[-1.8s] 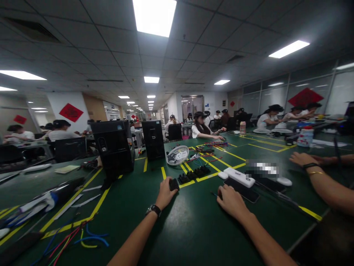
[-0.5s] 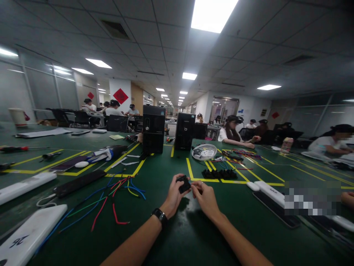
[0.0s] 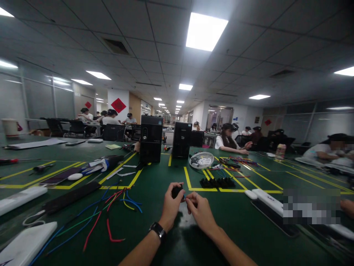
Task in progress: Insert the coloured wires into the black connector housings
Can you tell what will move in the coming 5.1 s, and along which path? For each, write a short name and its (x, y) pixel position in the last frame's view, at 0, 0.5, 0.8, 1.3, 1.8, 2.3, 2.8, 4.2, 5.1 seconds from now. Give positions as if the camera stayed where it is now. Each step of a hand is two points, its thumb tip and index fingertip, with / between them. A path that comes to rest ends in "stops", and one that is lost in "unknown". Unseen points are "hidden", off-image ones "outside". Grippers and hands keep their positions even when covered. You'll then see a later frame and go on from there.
black connector housing: (177, 192) (174, 190) (177, 192) (181, 194) (180, 193) (170, 186) (182, 194) (180, 192) (179, 195)
left hand: (184, 190)/(182, 187) (182, 188)/(177, 186) (183, 188)/(178, 187) (179, 185)/(181, 185) (175, 182)/(178, 183) (165, 178)/(170, 180) (179, 183)/(182, 183) (185, 190)/(185, 186) (183, 193)/(184, 191)
right hand: (187, 198)/(186, 201) (184, 200)/(181, 200) (185, 201)/(182, 200) (188, 196)/(185, 201) (188, 198)/(186, 206) (186, 201)/(184, 210) (186, 199)/(184, 209) (186, 200)/(181, 207) (184, 202)/(181, 211)

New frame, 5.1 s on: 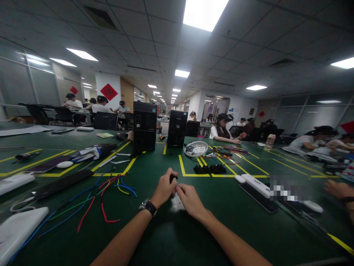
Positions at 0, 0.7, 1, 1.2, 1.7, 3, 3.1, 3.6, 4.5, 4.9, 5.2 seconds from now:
black connector housing: (173, 180) (172, 177) (170, 181) (170, 183) (172, 184) (174, 186) (173, 184) (165, 178) (163, 177) (137, 169) (129, 167)
bunch of coloured wires: (97, 194) (97, 194) (97, 194) (97, 194) (97, 194) (97, 194) (97, 194) (97, 194) (119, 213) (115, 216) (103, 225)
thin blue wire: hidden (177, 181) (174, 185) (173, 190) (175, 187) (177, 181) (179, 182) (185, 185) hidden hidden hidden
left hand: (176, 178)/(178, 176) (170, 168)/(171, 168) (165, 167)/(171, 171) (167, 171)/(170, 171) (168, 173)/(168, 170) (172, 171)/(174, 174) (172, 169)/(174, 172) (149, 166)/(143, 161) (122, 186)/(127, 173) (124, 190)/(125, 178) (112, 197)/(119, 177)
right hand: (178, 186)/(174, 194) (179, 185)/(177, 194) (175, 189)/(173, 196) (175, 190)/(175, 198) (176, 190)/(175, 194) (181, 181)/(178, 185) (182, 183)/(178, 185) (188, 183)/(187, 184) (169, 180)/(164, 172) (138, 172)/(140, 167) (140, 167)/(140, 162)

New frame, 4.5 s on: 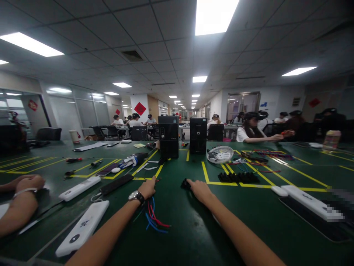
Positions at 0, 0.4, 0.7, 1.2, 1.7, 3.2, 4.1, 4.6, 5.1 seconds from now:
black connector housing: (186, 185) (164, 176) (157, 174) stops
black connector housing: (223, 177) (223, 177) (223, 177) (223, 177) (223, 177) (202, 191) (190, 181) (189, 181) (187, 180)
bunch of coloured wires: (152, 213) (152, 219) (146, 225) (225, 233) (280, 237) (281, 223) stops
left hand: (153, 191)/(156, 179) (154, 195)/(155, 184) (145, 199)/(150, 183) (221, 203)/(215, 185) (269, 198)/(253, 188) (207, 197)/(199, 185) (187, 183)/(187, 174) (189, 182)/(187, 174) (188, 180)/(188, 174)
right hand: (191, 187)/(187, 180) (165, 179)/(165, 174) (166, 175)/(166, 170) (221, 199)/(214, 194) (277, 204)/(273, 205) unknown

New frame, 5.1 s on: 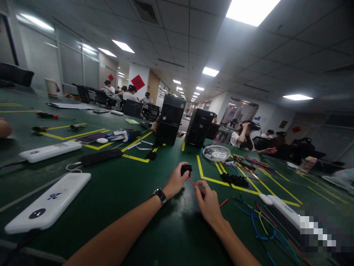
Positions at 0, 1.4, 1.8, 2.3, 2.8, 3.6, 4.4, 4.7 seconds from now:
black connector housing: (186, 170) (185, 176) (188, 179) (188, 180) (191, 183) (185, 182) stops
red wire: (200, 191) (198, 194) (201, 195) (202, 193) (205, 195) (203, 194) (201, 200) (197, 201)
left hand: (189, 171)/(189, 164) (185, 163)/(189, 165) (188, 167)/(192, 170) (188, 170)/(192, 170) (191, 172)/(194, 174) (184, 174)/(188, 173) (184, 173)/(184, 170) (184, 174)/(183, 169)
right hand: (196, 188)/(194, 187) (194, 188)/(190, 189) (195, 189)/(193, 177) (195, 188)/(191, 177) (197, 189)/(192, 178) (194, 186)/(193, 189) (191, 190)/(189, 191) (186, 190)/(182, 195)

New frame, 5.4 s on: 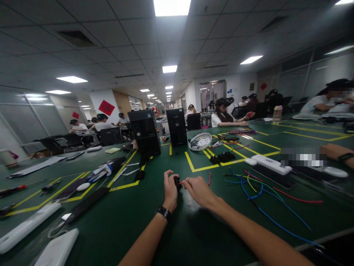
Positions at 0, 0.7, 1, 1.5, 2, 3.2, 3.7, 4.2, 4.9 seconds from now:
black connector housing: (177, 183) (168, 185) (160, 180) (155, 174) (147, 174) hidden (146, 175) stops
black connector housing: (215, 160) (215, 160) (215, 160) (215, 160) (215, 160) (215, 160) (215, 160) (212, 164) (193, 184)
red wire: (196, 186) (191, 192) (195, 192) (198, 197) (198, 196) (130, 223) hidden hidden (106, 235)
left hand: (174, 177)/(173, 174) (166, 171)/(169, 176) (162, 166)/(161, 170) (156, 178)/(159, 167) (146, 178)/(152, 167) (170, 172)/(172, 164) (214, 164)/(208, 158) (213, 169)/(212, 162) (194, 186)/(187, 178)
right hand: (183, 182)/(184, 190) (183, 188)/(183, 193) (183, 193)/(178, 185) (190, 194)/(188, 195) (189, 196)/(188, 195) (144, 206)/(141, 206) (261, 182)/(260, 181) (245, 181)/(244, 177) (240, 146)/(240, 149)

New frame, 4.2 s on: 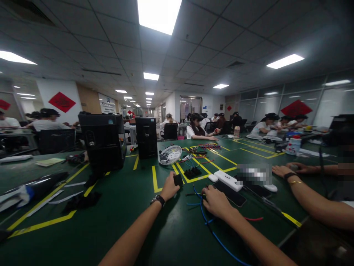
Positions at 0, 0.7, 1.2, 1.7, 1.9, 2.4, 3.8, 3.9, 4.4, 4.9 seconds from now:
black connector housing: (178, 180) (148, 210) (135, 198) (132, 198) (132, 197) (131, 198) (126, 199) (125, 199) (140, 208) (133, 203)
blue wire: hidden (205, 175) (146, 195) (137, 205) (136, 204) (136, 209) (128, 219) (127, 219) (145, 228) (146, 216)
left hand: (177, 186)/(176, 178) (147, 214)/(141, 203) (130, 200)/(128, 192) (127, 198)/(125, 192) (127, 198)/(125, 192) (126, 196)/(126, 191) (122, 194)/(124, 189) (123, 195)/(124, 189) (131, 200)/(142, 198) (127, 197)/(131, 196)
right hand: (204, 199)/(204, 195) (202, 163)/(202, 165) (146, 194)/(146, 194) (140, 210)/(140, 210) (141, 210)/(140, 210) (139, 214)/(139, 215) (131, 224)/(129, 234) (131, 227)/(130, 233) (142, 205)/(140, 193) (141, 199)/(140, 190)

